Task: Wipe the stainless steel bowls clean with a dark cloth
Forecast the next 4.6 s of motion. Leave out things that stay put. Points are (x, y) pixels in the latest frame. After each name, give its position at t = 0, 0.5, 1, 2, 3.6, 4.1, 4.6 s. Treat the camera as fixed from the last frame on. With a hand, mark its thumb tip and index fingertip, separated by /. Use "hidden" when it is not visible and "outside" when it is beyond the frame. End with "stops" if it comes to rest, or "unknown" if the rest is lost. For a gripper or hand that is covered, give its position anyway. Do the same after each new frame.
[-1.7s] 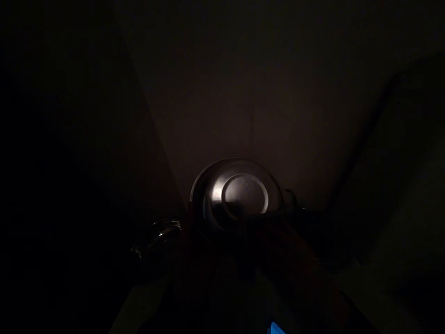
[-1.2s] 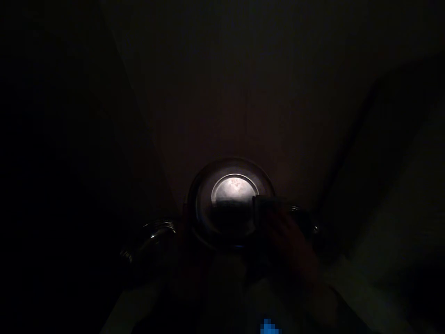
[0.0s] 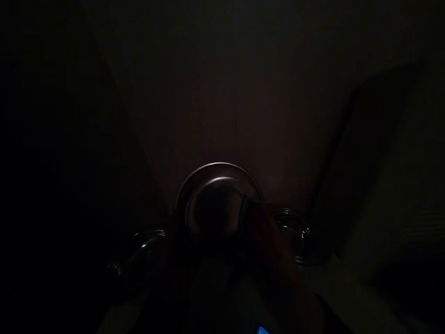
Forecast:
stainless steel bowl: (219, 210) (226, 218) (241, 217) hidden (226, 212) (223, 212) (221, 216)
dark cloth: (250, 227) (262, 222) (258, 224) (252, 232) (247, 237) (251, 232) (246, 233)
left hand: (174, 206)/(193, 192) (185, 206)/(199, 196) (203, 210)/(213, 203) unknown
right hand: (253, 244)/(248, 220) (262, 228)/(254, 203) (240, 252)/(222, 237) (244, 247)/(230, 234) (247, 253)/(231, 245) (251, 247)/(237, 240) (250, 242)/(239, 233)

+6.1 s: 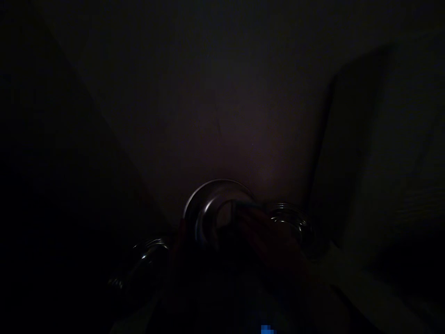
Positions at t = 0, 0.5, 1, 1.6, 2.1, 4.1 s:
stainless steel bowl: (220, 220) (226, 223) (227, 219) (227, 226) (218, 225) (255, 243)
dark cloth: (245, 225) (251, 232) (248, 229) (244, 228) (239, 230) (272, 229)
left hand: (186, 214)/(199, 205) (188, 217)/(201, 208) (188, 215)/(204, 209) (193, 217)/(204, 209) (184, 216)/(196, 207) (216, 223)/(223, 215)
right hand: (246, 241)/(230, 229) (243, 239)/(229, 229) (236, 249)/(222, 238) (245, 237)/(230, 227) (250, 230)/(236, 220) (276, 207)/(263, 202)

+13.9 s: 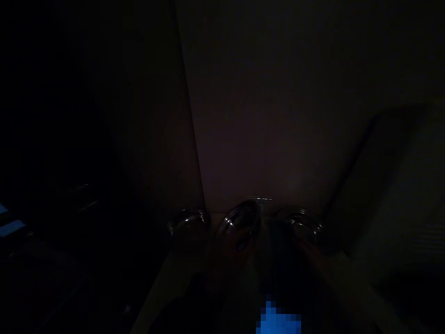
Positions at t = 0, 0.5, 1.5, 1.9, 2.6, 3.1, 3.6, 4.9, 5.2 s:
stainless steel bowl: (239, 225) (250, 243) (249, 258) stops
dark cloth: (284, 260) (300, 258) (286, 268) (268, 276) (264, 276) (273, 286) (270, 284) (279, 266) (279, 235)
left hand: (252, 237)/(254, 227) (268, 270)/(274, 258) (271, 266)/(276, 260) (249, 254)/(252, 250) (258, 252)/(268, 252) (264, 257)/(255, 236) (267, 282)/(250, 236) (256, 259)/(251, 254) (221, 233)/(225, 236)
right hand: (294, 236)/(282, 232) (312, 241)/(299, 237) (280, 278)/(274, 243) (296, 261)/(285, 242) (282, 281)/(273, 249) (292, 269)/(284, 265) (295, 281)/(289, 232) (290, 256)/(282, 250) (281, 230)/(274, 217)

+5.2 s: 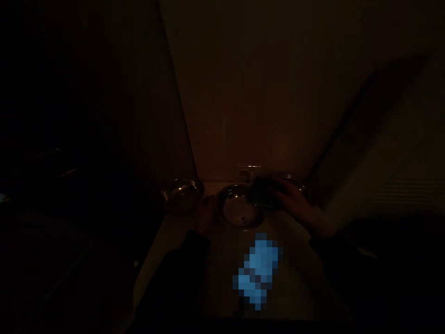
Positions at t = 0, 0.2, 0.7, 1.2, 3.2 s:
stainless steel bowl: (239, 207) (238, 202) (235, 200) (236, 201) (232, 201)
dark cloth: (266, 193) (248, 201) (239, 206) (236, 208) (224, 203)
right hand: (268, 188)/(262, 179) (253, 197)/(242, 187) (238, 209)/(232, 198) (238, 212)/(227, 206) (220, 199)/(212, 193)

